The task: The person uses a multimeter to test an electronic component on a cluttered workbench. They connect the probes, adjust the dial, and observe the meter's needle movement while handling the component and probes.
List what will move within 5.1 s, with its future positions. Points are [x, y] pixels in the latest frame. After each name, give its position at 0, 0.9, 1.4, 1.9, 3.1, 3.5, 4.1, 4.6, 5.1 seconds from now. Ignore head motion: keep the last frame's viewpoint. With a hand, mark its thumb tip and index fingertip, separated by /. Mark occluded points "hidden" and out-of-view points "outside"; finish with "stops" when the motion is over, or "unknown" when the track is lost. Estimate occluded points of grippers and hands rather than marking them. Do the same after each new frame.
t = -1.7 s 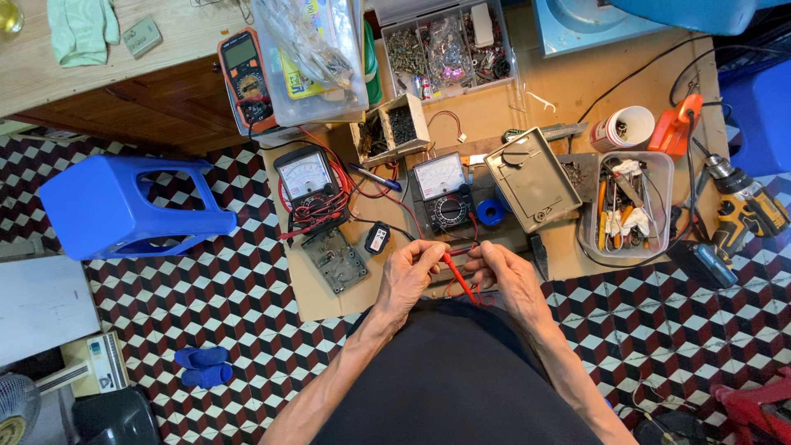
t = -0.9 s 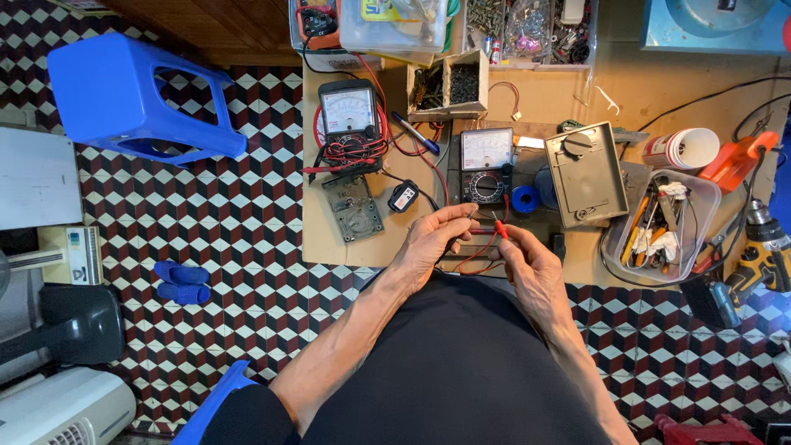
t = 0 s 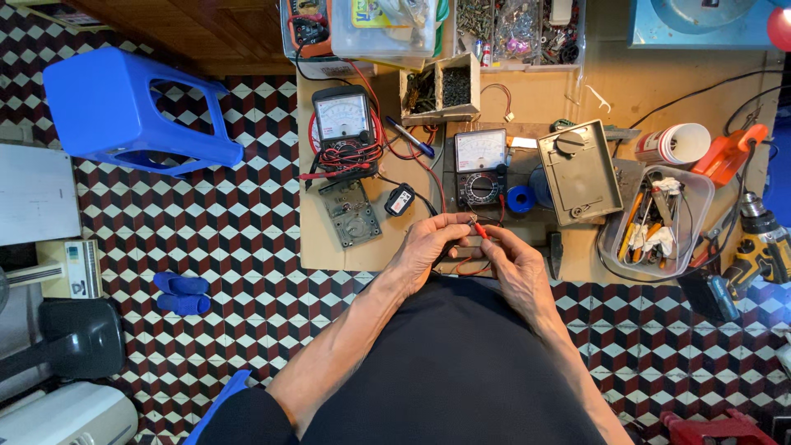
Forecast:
black analog multimeter with white scale: [481, 171] [481, 171] [481, 171] [481, 171] [479, 158] [473, 160] [490, 186] [509, 194] [513, 210]
red test probe: [483, 234] [481, 234] [479, 235] [478, 235] [498, 188] stops
black test probe: [445, 251] [443, 249] [442, 250] [442, 250] hidden hidden [417, 192] stops
left hand: [464, 227]/[473, 219] [463, 227]/[470, 221] [460, 229]/[468, 221] [459, 229]/[466, 222] [477, 134]/[457, 141] [471, 142]/[457, 149] [481, 183]/[486, 171] [504, 197]/[511, 184] [505, 207]/[516, 201]
right hand: [486, 243]/[481, 227] [483, 243]/[476, 229] [482, 245]/[475, 232] [483, 245]/[472, 232] [508, 151]/[503, 156] [502, 154]/[501, 157] [531, 184]/[528, 169] [550, 198]/[564, 189] [560, 230]/[569, 194]

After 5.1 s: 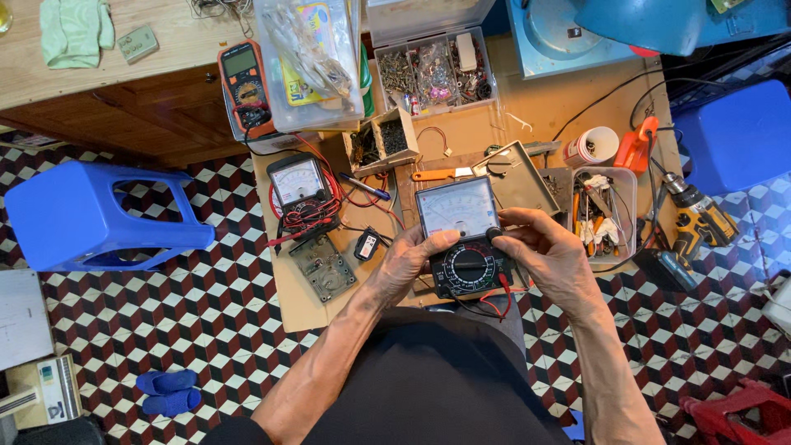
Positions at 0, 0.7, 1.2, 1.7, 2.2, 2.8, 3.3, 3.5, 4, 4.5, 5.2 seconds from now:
black analog multimeter with white scale: [463, 236] [457, 220] [455, 217] [453, 224] [450, 224] [420, 230] [422, 205] [407, 208] [390, 202] [370, 213] [499, 178]
beige plastic casing cover: [519, 182] [519, 182] [519, 182] [519, 182] [519, 182] [519, 182] [506, 176] [499, 176] [509, 179] [528, 177] [732, 60]
left hand: [450, 236]/[462, 228] [449, 226]/[455, 214] [448, 225]/[456, 213] [447, 228]/[455, 216] [439, 230]/[447, 220] [416, 230]/[424, 222] [414, 204]/[416, 201] [397, 208]/[399, 205] [381, 203]/[381, 197] [359, 215]/[363, 205] [485, 170]/[471, 165]
right hand: [501, 245]/[501, 214] [489, 222]/[499, 202] [486, 221]/[489, 208] [483, 224]/[490, 214] [478, 225]/[481, 212] [443, 228]/[448, 217] [507, 175]/[518, 155] [494, 165]/[502, 143] [491, 196]/[537, 156] [503, 201]/[559, 152] [712, 72]/outside

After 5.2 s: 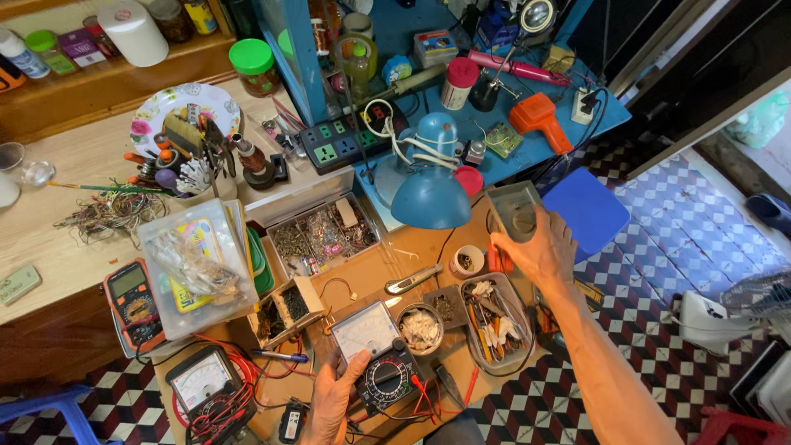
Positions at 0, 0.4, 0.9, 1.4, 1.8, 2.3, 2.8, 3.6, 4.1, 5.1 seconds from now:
black analog multimeter with white scale: [377, 356] [417, 314] [415, 296] [429, 299] [442, 300] [444, 308] stops
red test probe: [484, 374] [484, 374] [484, 374] [484, 374] [484, 374] [484, 374] [504, 377] [518, 444] [505, 427] [477, 400]
black test probe: [335, 403] [335, 403] [335, 403] [335, 403] [335, 403] [335, 403] [335, 403] [335, 403] [367, 407] [430, 385]
beige plastic casing cover: [515, 211] [514, 109] hidden hidden hidden hidden hidden hidden hidden hidden
left hand: [362, 354]/[356, 344] [398, 317]/[385, 311] [401, 308]/[387, 304] [417, 303]/[395, 312] [430, 302]/[424, 302] [378, 367]/[385, 372] [360, 406]/[356, 408] [363, 424]/[362, 429] [347, 379]/[349, 387] [432, 399]/[425, 389]
right hand: [494, 239]/[535, 204] [500, 141]/[527, 108] unknown

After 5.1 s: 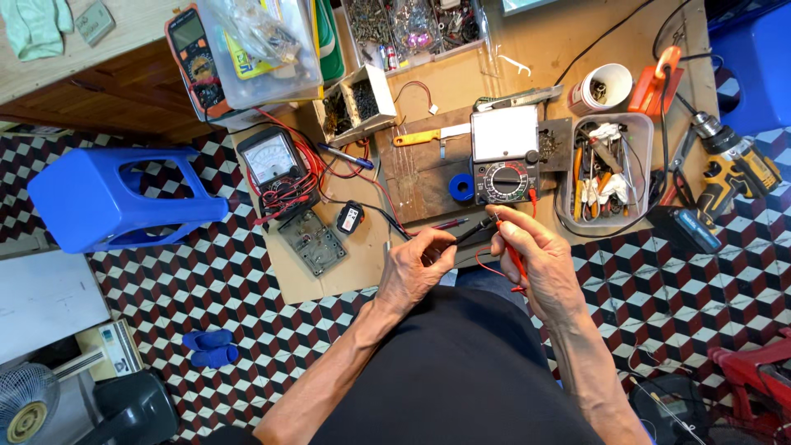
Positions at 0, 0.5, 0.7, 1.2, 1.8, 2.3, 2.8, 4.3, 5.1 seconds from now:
red test probe: [515, 258] [497, 246] [496, 236] [494, 212] [492, 221] stops
black test probe: [470, 231] [477, 197] [482, 189] [494, 169] [510, 144] hidden hidden hidden hidden
left hand: [453, 251]/[449, 239] [470, 211]/[472, 197] [471, 204]/[465, 194] [476, 192]/[477, 194] stops
right hand: [508, 227]/[491, 210] [487, 219]/[470, 209] [485, 214]/[469, 201] [504, 200]/[496, 187] [528, 161]/[543, 154] [532, 162]/[544, 154] stops

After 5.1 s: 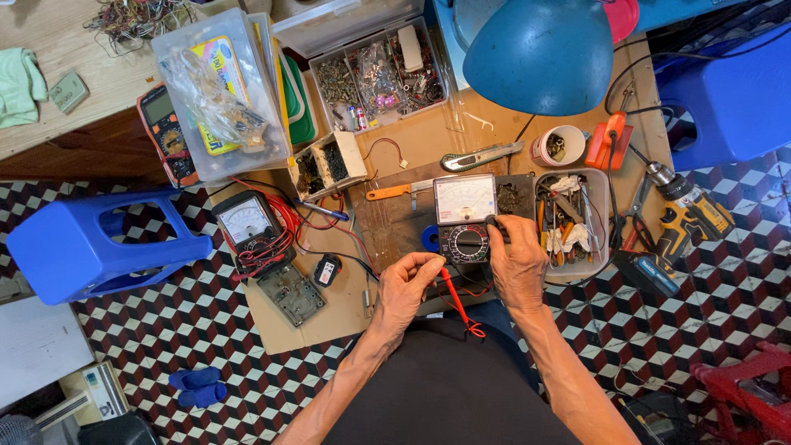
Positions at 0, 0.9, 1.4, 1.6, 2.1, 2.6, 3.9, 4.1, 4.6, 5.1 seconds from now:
red test probe: [454, 293] [453, 297] [435, 298] [422, 289] [422, 302] [430, 299] [424, 289] [420, 284] [431, 278] [437, 300]
left hand: [438, 263]/[443, 263] [438, 266]/[442, 265] [421, 258]/[427, 257] [427, 245]/[426, 242] [461, 240]/[453, 250] [466, 236]/[456, 250] [416, 272]/[424, 247] [415, 272]/[423, 249] [418, 272]/[424, 259] [419, 267]/[421, 271]
right hand: [492, 229]/[498, 219] [494, 232]/[500, 221] [482, 243]/[482, 235] [475, 239]/[476, 231] [471, 241]/[481, 233] [478, 229]/[488, 227] [429, 300]/[423, 285] [426, 297]/[422, 286] [434, 290]/[427, 285] [475, 242]/[480, 237]

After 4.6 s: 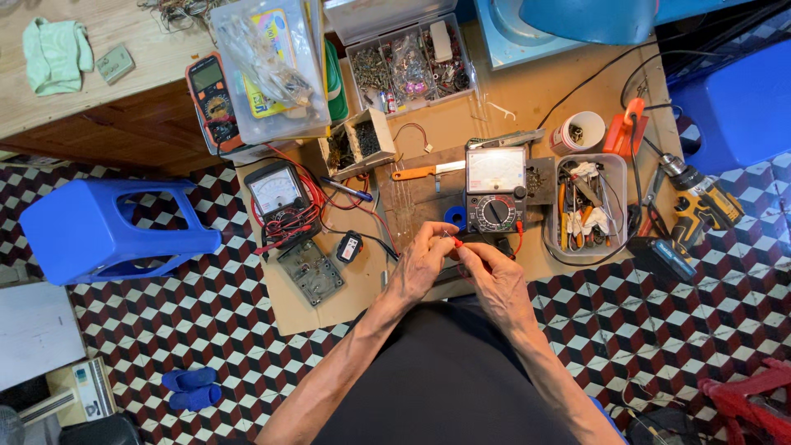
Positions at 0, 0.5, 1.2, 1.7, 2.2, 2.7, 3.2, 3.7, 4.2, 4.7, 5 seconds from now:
red test probe: [459, 245] [461, 272] [490, 276] [479, 276] [478, 271] [494, 230] [466, 245] [458, 238] [470, 249] [474, 258] [477, 258]
black test probe: hidden [440, 256] hidden hidden hidden [455, 234] hidden hidden hidden hidden hidden
left hand: [446, 238]/[450, 229] [446, 238]/[445, 244] [484, 244]/[479, 247] [477, 241]/[471, 243] [474, 237]/[471, 241] [454, 231]/[453, 213] [452, 237]/[447, 197] [449, 235]/[446, 226] [450, 233]/[450, 234] [455, 231]/[454, 236] [458, 230]/[458, 235]
right hand: [463, 253]/[454, 251] [502, 212]/[505, 211] [492, 205]/[504, 209] [494, 203]/[505, 208] [497, 196]/[511, 209] [491, 239]/[480, 227] [463, 246]/[454, 231] [466, 241]/[454, 229] [461, 243]/[461, 223] [468, 240]/[463, 223] [472, 239]/[463, 223]

